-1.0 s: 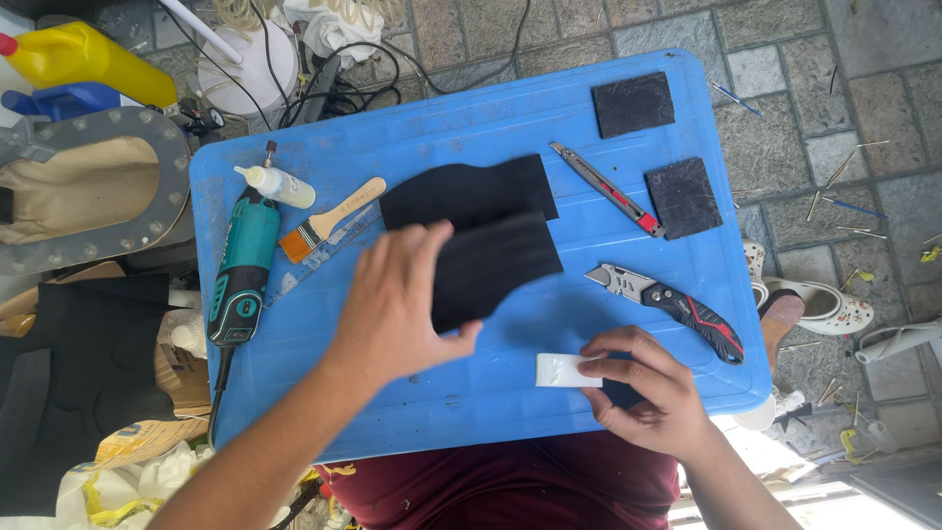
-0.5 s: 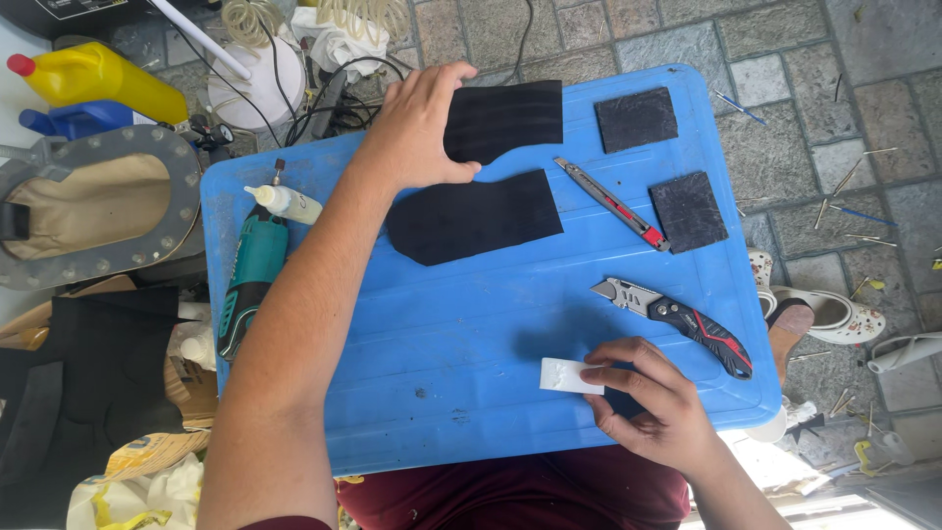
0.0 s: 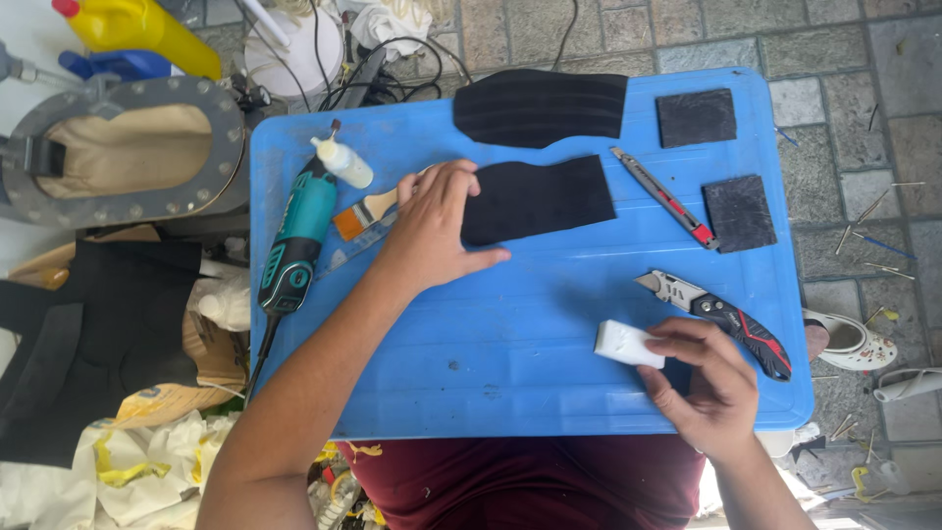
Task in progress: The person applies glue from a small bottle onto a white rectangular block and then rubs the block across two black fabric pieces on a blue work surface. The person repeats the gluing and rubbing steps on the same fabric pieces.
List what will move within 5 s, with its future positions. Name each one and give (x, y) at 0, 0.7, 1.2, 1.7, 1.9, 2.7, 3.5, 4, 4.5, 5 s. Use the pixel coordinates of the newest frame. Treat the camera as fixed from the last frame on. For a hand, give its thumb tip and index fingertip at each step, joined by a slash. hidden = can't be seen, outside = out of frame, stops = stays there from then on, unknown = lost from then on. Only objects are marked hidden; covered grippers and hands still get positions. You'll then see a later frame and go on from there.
black fabric piece: (530, 200) (490, 328) (502, 327) (514, 322) (522, 320) (530, 314) (501, 322) (515, 326) (526, 316) (507, 310)
white rectangular block: (629, 346) (455, 288) (454, 288) (524, 281) (562, 288) (600, 279) (447, 309) (524, 300) (657, 323) (466, 318)
left hand: (504, 258)/(476, 189) (479, 391)/(458, 341) (473, 383)/(458, 333) (473, 380)/(459, 332) (477, 381)/(461, 334) (474, 384)/(466, 335) (473, 390)/(460, 342) (487, 392)/(468, 349) (478, 376)/(468, 339) (475, 365)/(420, 269)
right hand: (640, 369)/(652, 345) (487, 299)/(465, 281) (483, 304)/(465, 287) (550, 302)/(536, 282) (590, 317)/(576, 292) (634, 304)/(620, 280) (476, 330)/(458, 312) (553, 334)/(533, 305) (678, 354)/(671, 327) (494, 334)/(475, 317)

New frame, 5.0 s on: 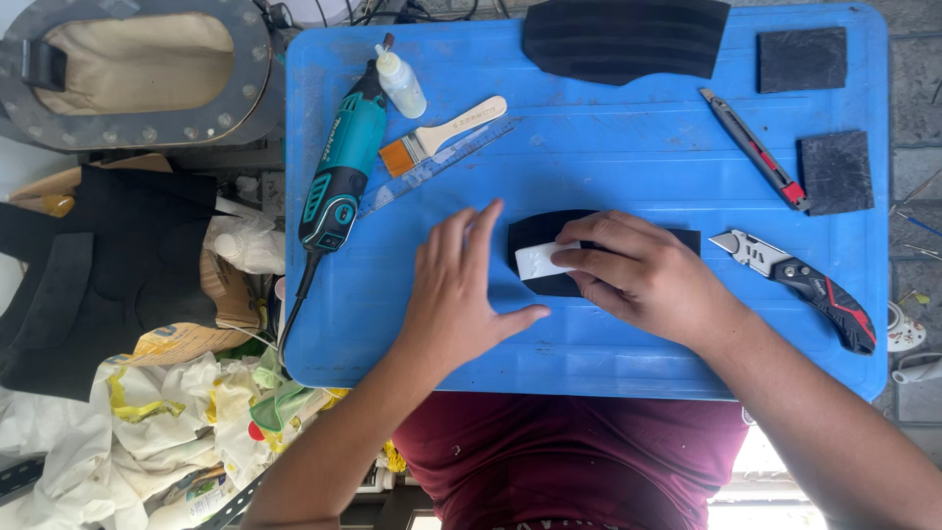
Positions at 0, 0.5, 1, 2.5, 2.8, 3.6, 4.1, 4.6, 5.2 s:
black fabric piece: (592, 253) (598, 245) (607, 256) (612, 254) (613, 254) (617, 256) (608, 254) (588, 271) (588, 271)
white rectangular block: (545, 261) (563, 260) (695, 258) (729, 279) (640, 291) (766, 297) (670, 262) (549, 229) (260, 221)
left hand: (541, 314)/(492, 207) (560, 304)/(529, 217) (558, 305)/(528, 222) (529, 267)/(535, 216) (527, 268)/(536, 218) (529, 269)/(535, 218) (528, 268)/(527, 218) (515, 294)/(469, 199) (279, 242)/(213, 181)
right hand: (573, 279)/(557, 259) (587, 287)/(572, 260) (721, 293)/(714, 267) (761, 309)/(752, 283) (675, 328)/(671, 304) (781, 332)/(790, 307) (699, 301)/(693, 269) (582, 245)/(601, 219) (495, 281)/(481, 228)

